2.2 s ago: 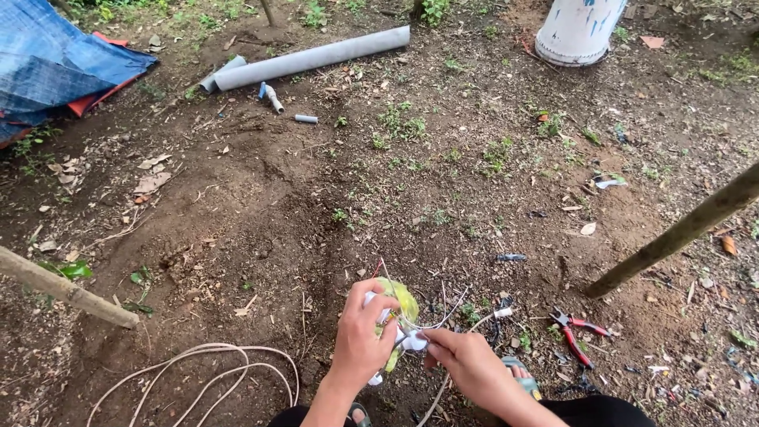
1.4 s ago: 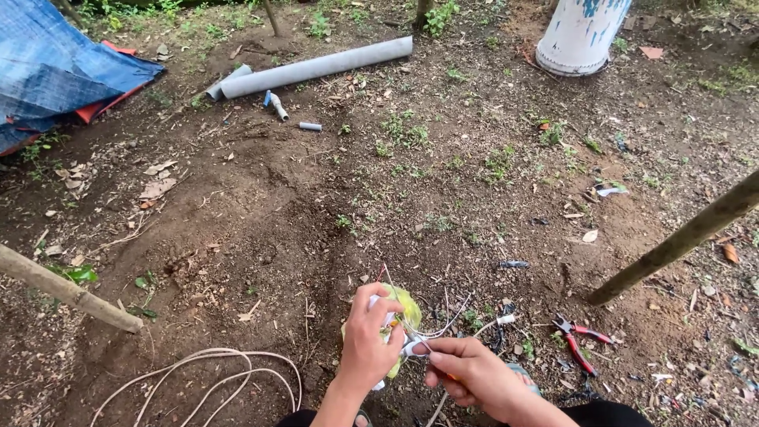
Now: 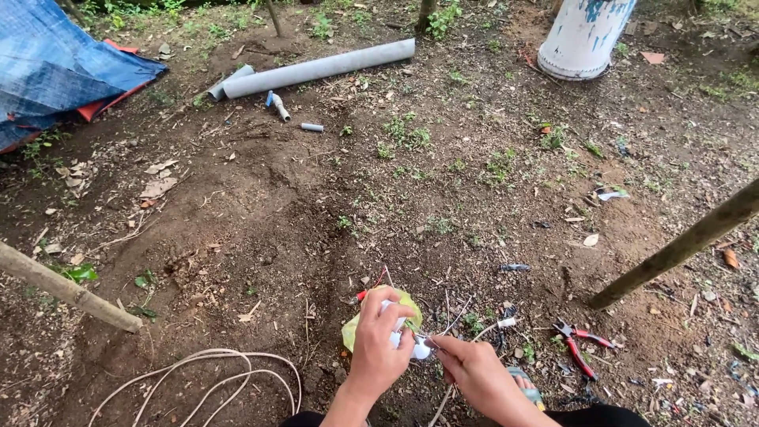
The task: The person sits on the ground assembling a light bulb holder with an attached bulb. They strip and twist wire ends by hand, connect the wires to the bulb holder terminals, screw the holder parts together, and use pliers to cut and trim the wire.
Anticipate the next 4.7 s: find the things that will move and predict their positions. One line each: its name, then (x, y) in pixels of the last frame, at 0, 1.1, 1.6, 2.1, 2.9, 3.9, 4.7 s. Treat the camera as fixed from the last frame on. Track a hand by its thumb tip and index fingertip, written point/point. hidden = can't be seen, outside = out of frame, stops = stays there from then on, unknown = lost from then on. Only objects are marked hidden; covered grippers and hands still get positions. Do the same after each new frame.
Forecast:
white bulb holder socket: (393, 314) (378, 304) (415, 308) (440, 282) (586, 236) (452, 295) (457, 322)
white bulb holder cap: (391, 389) (391, 389) (391, 389) (391, 389) (372, 405) (473, 342) (456, 340)
yellow-handled screwdriver: (427, 340) (459, 350) (459, 341) (483, 351) (567, 313) (498, 333) (494, 327)
grey-brown electrical cable: (420, 337) (404, 350) (427, 331) (423, 370) (484, 341) hidden hidden
left hand: (408, 325)/(412, 319) (388, 316)/(393, 298) (430, 316)/(430, 305) (407, 289)/(409, 268) (361, 411)/(367, 413) (474, 365)/(484, 339) (462, 353)/(467, 331)
right hand: (440, 356)/(426, 346) (439, 358)/(429, 354) (435, 338)/(434, 352) (461, 317)/(452, 328) (580, 269)/(578, 265) (484, 297)/(464, 306) (460, 339)/(477, 335)

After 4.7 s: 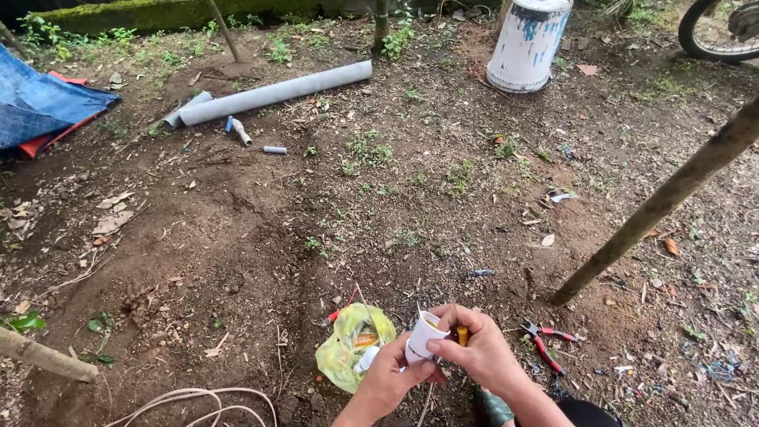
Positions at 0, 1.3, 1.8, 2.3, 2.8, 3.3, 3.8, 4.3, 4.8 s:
left hand: (433, 365)/(437, 342) (425, 367)/(431, 346) (430, 367)/(434, 349) (406, 342)/(432, 355) (413, 344)/(429, 365) (405, 340)/(426, 357) (430, 364)/(415, 350) (405, 340)/(419, 335) (415, 346)/(423, 331)
right hand: (431, 351)/(447, 345) (433, 357)/(421, 319) (433, 355)/(421, 319) (435, 358)/(422, 321) (434, 355)/(423, 320) (430, 363)/(417, 327) (429, 351)/(420, 318) (430, 343)/(427, 315) (432, 346)/(428, 317)

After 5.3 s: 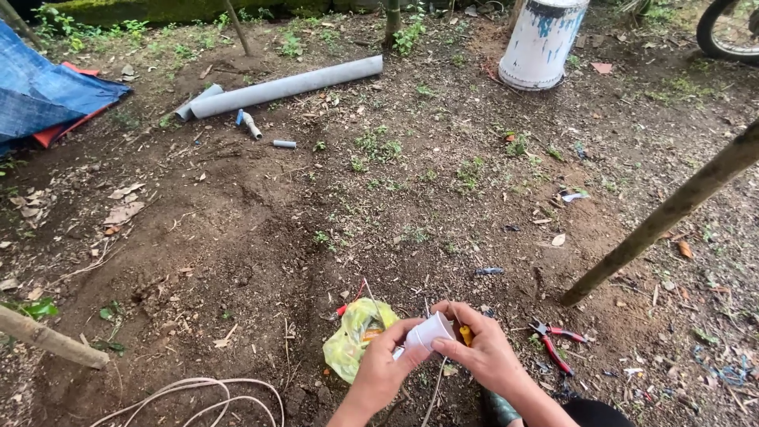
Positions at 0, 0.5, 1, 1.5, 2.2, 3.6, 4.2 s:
white bulb holder socket: (432, 333) (431, 332) (431, 334) (430, 336) (434, 359) (385, 318) (428, 347)
white bulb holder cap: (414, 340) (414, 340) (415, 343) (413, 345) hidden (382, 335) (430, 362)
yellow-handled screwdriver: (466, 333) (466, 332) (466, 333) (464, 335) (458, 352) (483, 339) hidden
grey-brown electrical cable: hidden hidden hidden hidden hidden (411, 390) (453, 399)
left hand: (428, 346)/(425, 324) (435, 357)/(421, 323) (431, 351)/(417, 320) (436, 356)/(419, 327) (445, 396)/(448, 352) (392, 340)/(402, 347) (439, 372)/(452, 370)
right hand: (435, 344)/(432, 314) (437, 343)/(432, 316) (436, 346)/(432, 316) (434, 351)/(431, 320) (425, 373)/(429, 342) (449, 339)/(456, 299) (460, 354)/(447, 332)

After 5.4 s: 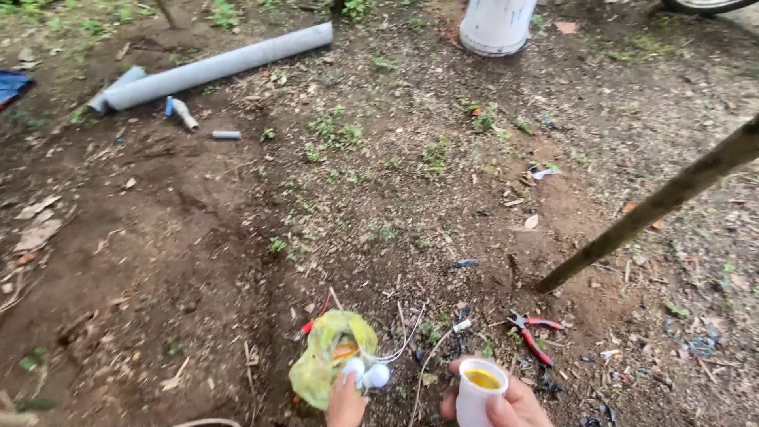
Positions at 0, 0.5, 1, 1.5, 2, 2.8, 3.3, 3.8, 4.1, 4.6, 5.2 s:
white bulb holder socket: (480, 390) (494, 386) (505, 383) (436, 366) (425, 391) (418, 398) (419, 399) (418, 398) (420, 393) (417, 401) (413, 402)
white light bulb: (353, 370) (363, 380) (352, 340) (399, 343) (393, 390) (392, 387) (390, 385) (386, 388) (393, 392) (387, 404) (371, 399)
left hand: (364, 401)/(353, 373) (361, 388)/(364, 366) (365, 342)/(347, 331) (410, 364)/(387, 301) (415, 409)/(387, 353) (394, 410)/(386, 339) (403, 394)/(391, 355) (405, 395)/(382, 360) (396, 417)/(389, 369) (397, 426)/(391, 391) (390, 399)/(381, 351)

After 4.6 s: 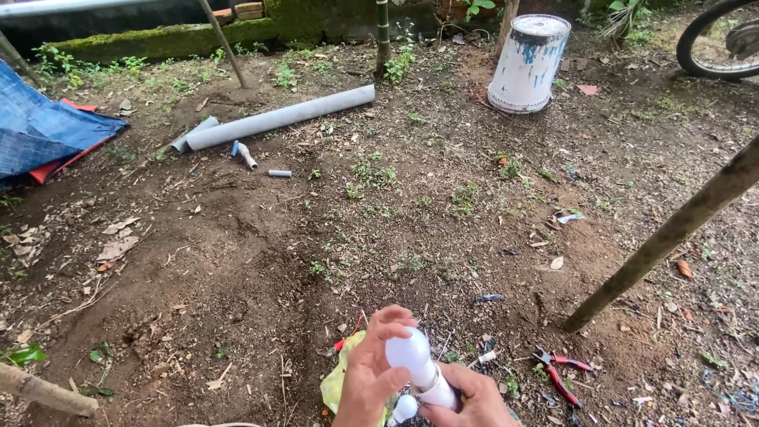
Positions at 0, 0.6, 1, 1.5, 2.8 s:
white bulb holder socket: (435, 389) (431, 389) (430, 392) (431, 384) (432, 405)
white light bulb: (410, 352) (397, 357) (400, 351) (400, 348) (403, 366)
left hand: (417, 371)/(414, 347) (413, 354)/(406, 327) (409, 348)/(398, 328) (408, 356)/(400, 312) (423, 376)/(412, 347)
right hand: (430, 414)/(423, 372) (422, 409)/(422, 364) (432, 413)/(419, 382) (420, 403)/(425, 360) outside/(420, 411)

